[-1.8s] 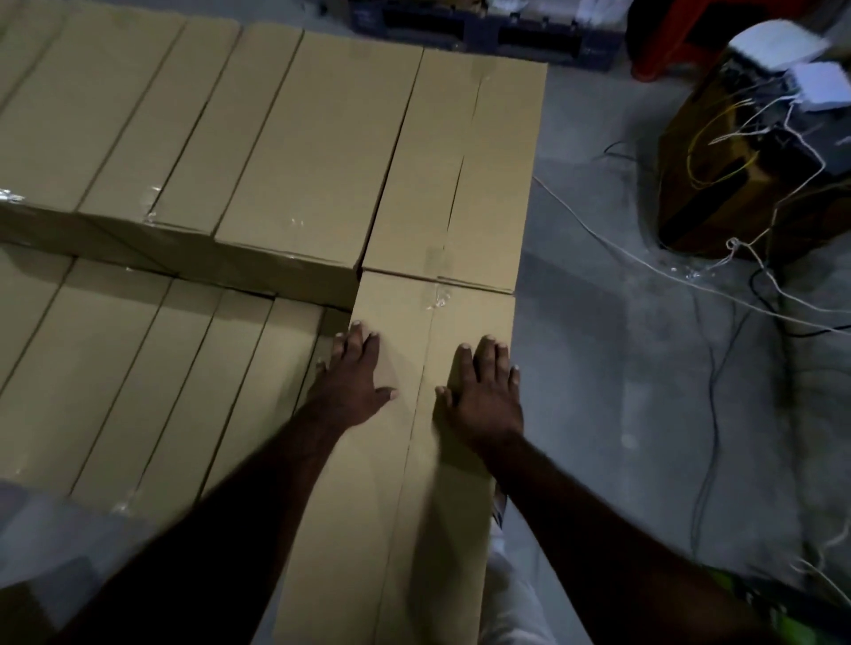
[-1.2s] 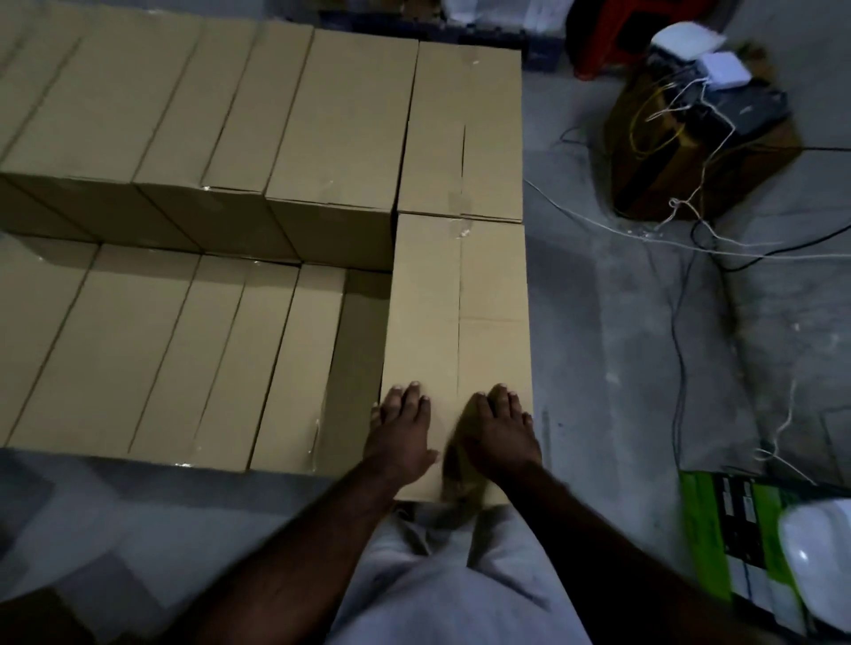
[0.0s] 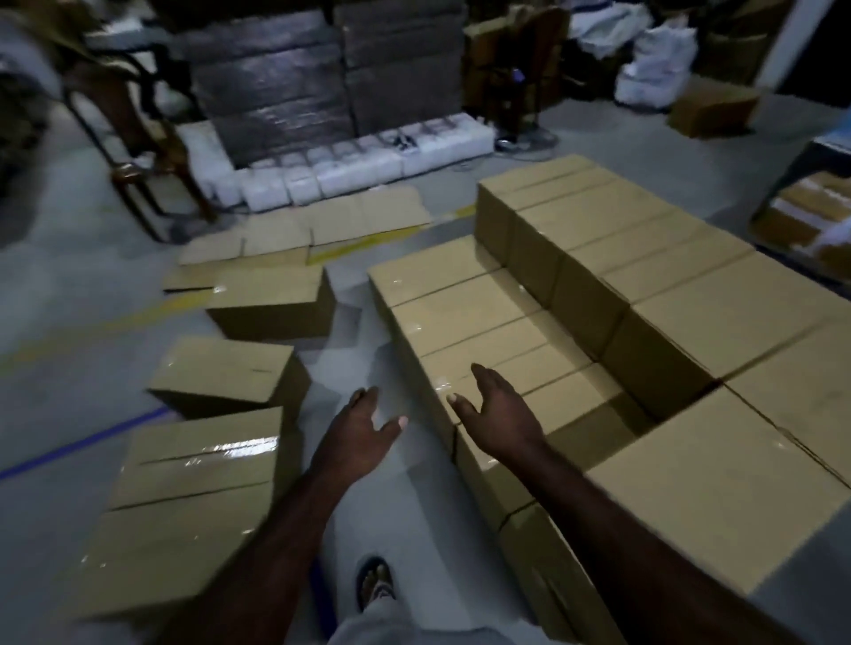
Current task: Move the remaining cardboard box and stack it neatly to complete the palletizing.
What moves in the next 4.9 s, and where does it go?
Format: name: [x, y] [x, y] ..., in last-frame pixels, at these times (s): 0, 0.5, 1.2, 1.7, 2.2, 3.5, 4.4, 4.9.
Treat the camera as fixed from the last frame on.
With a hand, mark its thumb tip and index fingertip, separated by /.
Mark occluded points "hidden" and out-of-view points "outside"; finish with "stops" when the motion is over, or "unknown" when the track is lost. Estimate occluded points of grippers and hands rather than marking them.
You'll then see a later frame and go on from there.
cardboard box with taped seam: [166, 552] [166, 552] [166, 552] [157, 553] [152, 563] [60, 388] [372, 372] [485, 344]
left hand: [404, 417]/[373, 386] [212, 456]/[185, 453] [141, 549]/[124, 574] [195, 556]/[172, 600] [181, 569]/[161, 607] [48, 391]/outside [362, 368]/[349, 323] [468, 344]/[474, 305]
right hand: [453, 393]/[475, 362] [253, 414]/[277, 383] [185, 495]/[199, 475] [209, 512]/[219, 498] [186, 533]/[206, 510] [68, 379]/[121, 336] [381, 376]/[449, 356] [485, 358]/[556, 371]

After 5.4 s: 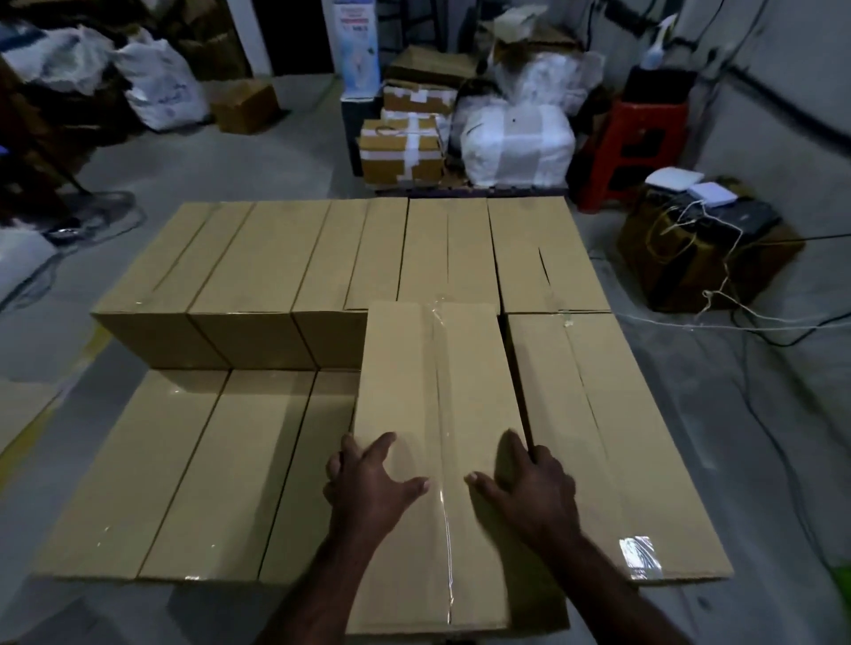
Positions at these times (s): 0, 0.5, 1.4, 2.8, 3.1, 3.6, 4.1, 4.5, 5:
cardboard box with taped ends: [605, 432] [605, 432] [605, 432] [582, 430] [583, 419] [583, 415] [582, 406] [582, 406] [583, 413]
cardboard box with taped seam: [445, 459] [456, 452] [462, 449] [448, 394] stops
left hand: [431, 477]/[390, 431] [440, 481]/[411, 440] [448, 466]/[394, 425] [525, 328]/[500, 311] stops
right hand: [471, 473]/[512, 427] [495, 467]/[512, 444] [500, 462]/[520, 442] [598, 355]/[626, 371] [595, 355]/[623, 369] [588, 354]/[625, 346] [582, 329]/[621, 320] [574, 302]/[603, 305] [595, 325]/[617, 345]

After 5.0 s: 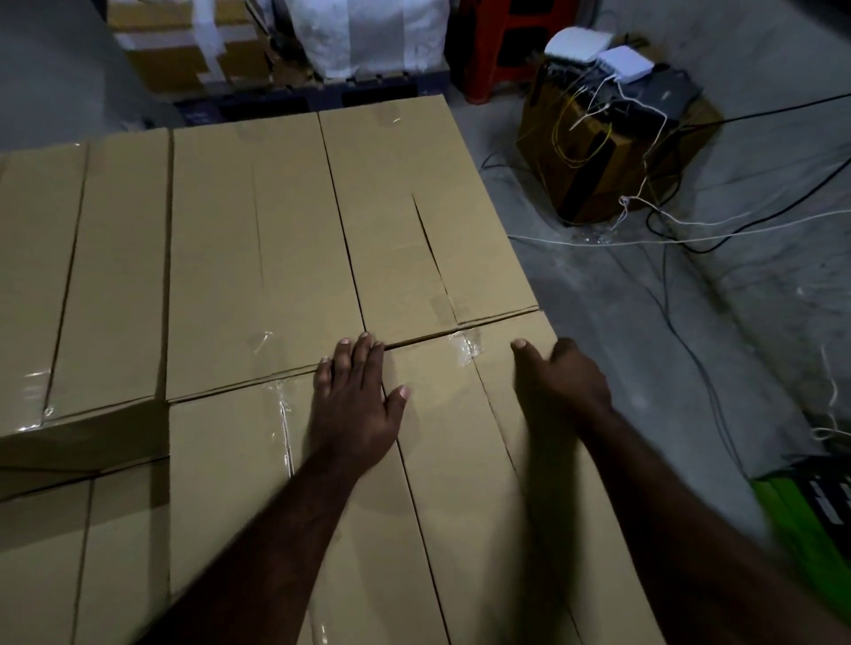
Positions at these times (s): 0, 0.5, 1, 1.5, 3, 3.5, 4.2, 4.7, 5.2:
cardboard box with taped ends: [519, 479] [521, 479] [598, 634] stops
cardboard box with taped seam: [299, 505] [299, 505] [299, 505] [299, 505] [299, 505] [299, 505] [299, 505] [357, 548] [355, 519]
left hand: [401, 386]/[374, 346] [391, 386]/[374, 349] [396, 390]/[377, 352] outside/[451, 628] unknown
right hand: [519, 340]/[553, 353] [516, 342]/[561, 337] [390, 615]/[439, 538] outside outside outside outside outside outside

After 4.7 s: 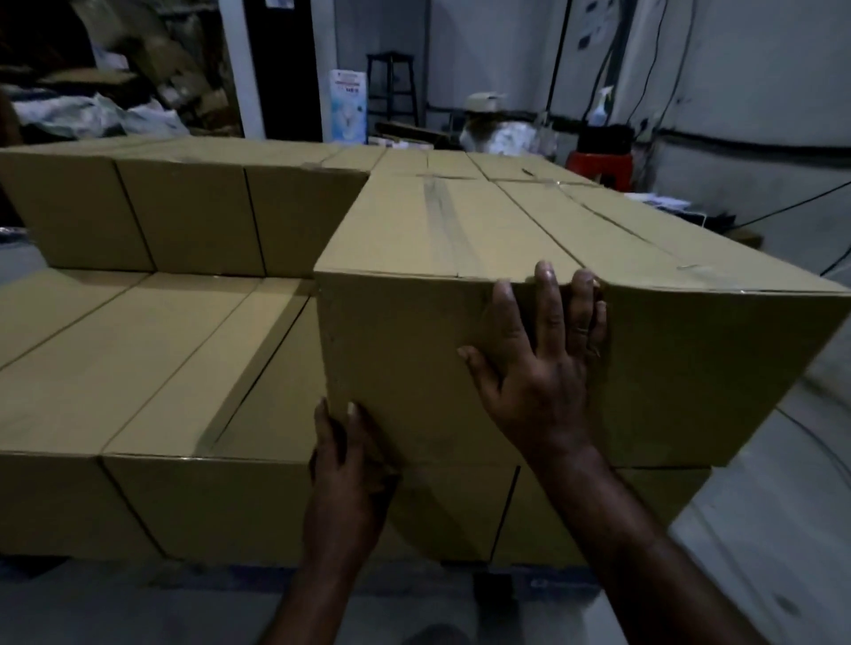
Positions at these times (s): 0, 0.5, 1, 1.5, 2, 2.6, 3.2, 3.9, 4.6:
cardboard box with taped seam: [445, 326] [445, 321] [441, 315] [443, 318] [434, 318] [437, 320] [430, 320] [430, 326] [425, 338]
left hand: [394, 478]/[347, 403] [364, 468]/[321, 404] [350, 467]/[329, 416] [342, 474]/[317, 418] [332, 463]/[330, 438] [323, 456]/[328, 453] [315, 457]/[317, 445] [312, 463]/[313, 450] [433, 482]/[415, 486]
right hand: [469, 337]/[508, 279] [503, 395]/[545, 361] [492, 458]/[529, 439] [480, 472]/[530, 445] [493, 476]/[527, 444] [497, 470]/[522, 440] [498, 471]/[520, 444] [499, 470]/[515, 448] [561, 467]/[565, 455]

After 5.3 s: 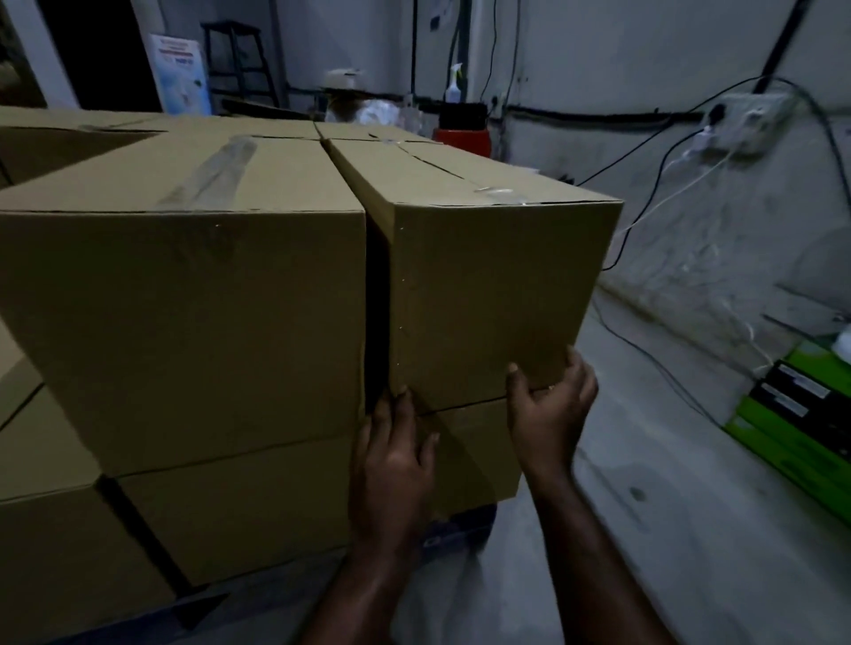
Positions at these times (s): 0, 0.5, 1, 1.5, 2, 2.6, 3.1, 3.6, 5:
cardboard box with taped ends: [485, 266] [471, 272] [459, 274] [464, 277] [467, 277] [481, 268] stops
left hand: [433, 445]/[403, 398] [432, 443]/[399, 399] [445, 441]/[410, 410] [431, 445]/[409, 424] [357, 428]/[357, 433] [249, 439]/[198, 433] [188, 460]/[93, 434] [100, 493]/[105, 459] [106, 481]/[108, 445]
right hand: [516, 364]/[569, 344] [511, 368]/[543, 348] [505, 375]/[540, 355] [504, 378]/[538, 354] [503, 378]/[538, 355] [456, 384]/[519, 359] [393, 427]/[399, 418] [357, 445]/[366, 438] [354, 440]/[358, 436]

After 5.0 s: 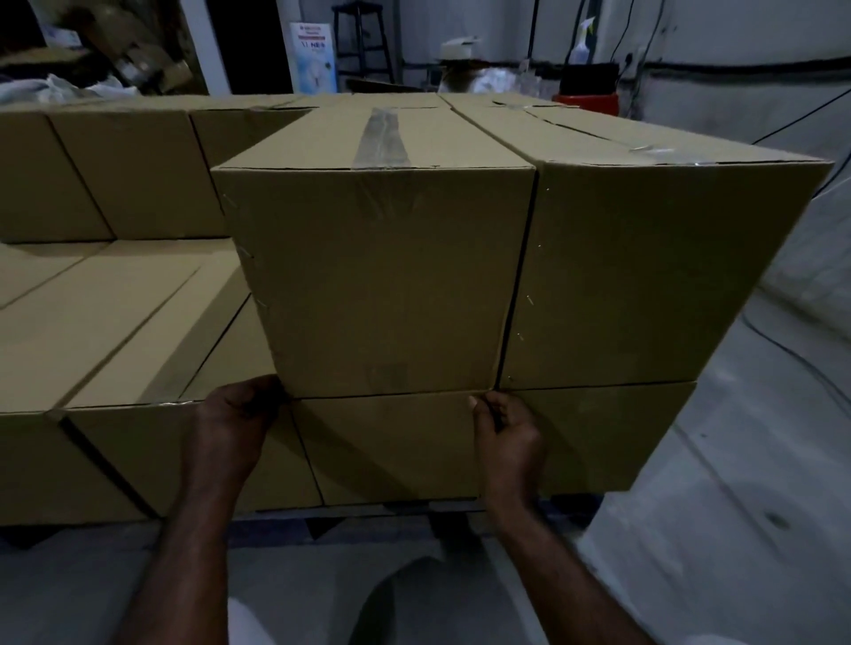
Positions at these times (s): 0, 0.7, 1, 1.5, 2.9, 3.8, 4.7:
left hand: [277, 402]/[279, 374] [335, 397]/[273, 364] [474, 413]/[465, 379] [524, 197]/[525, 146] [533, 162]/[526, 122] unknown
right hand: [475, 402]/[479, 399] [695, 342]/[695, 344] [695, 341]/[700, 348] [607, 357]/[713, 355] [550, 278]/[619, 291] unknown

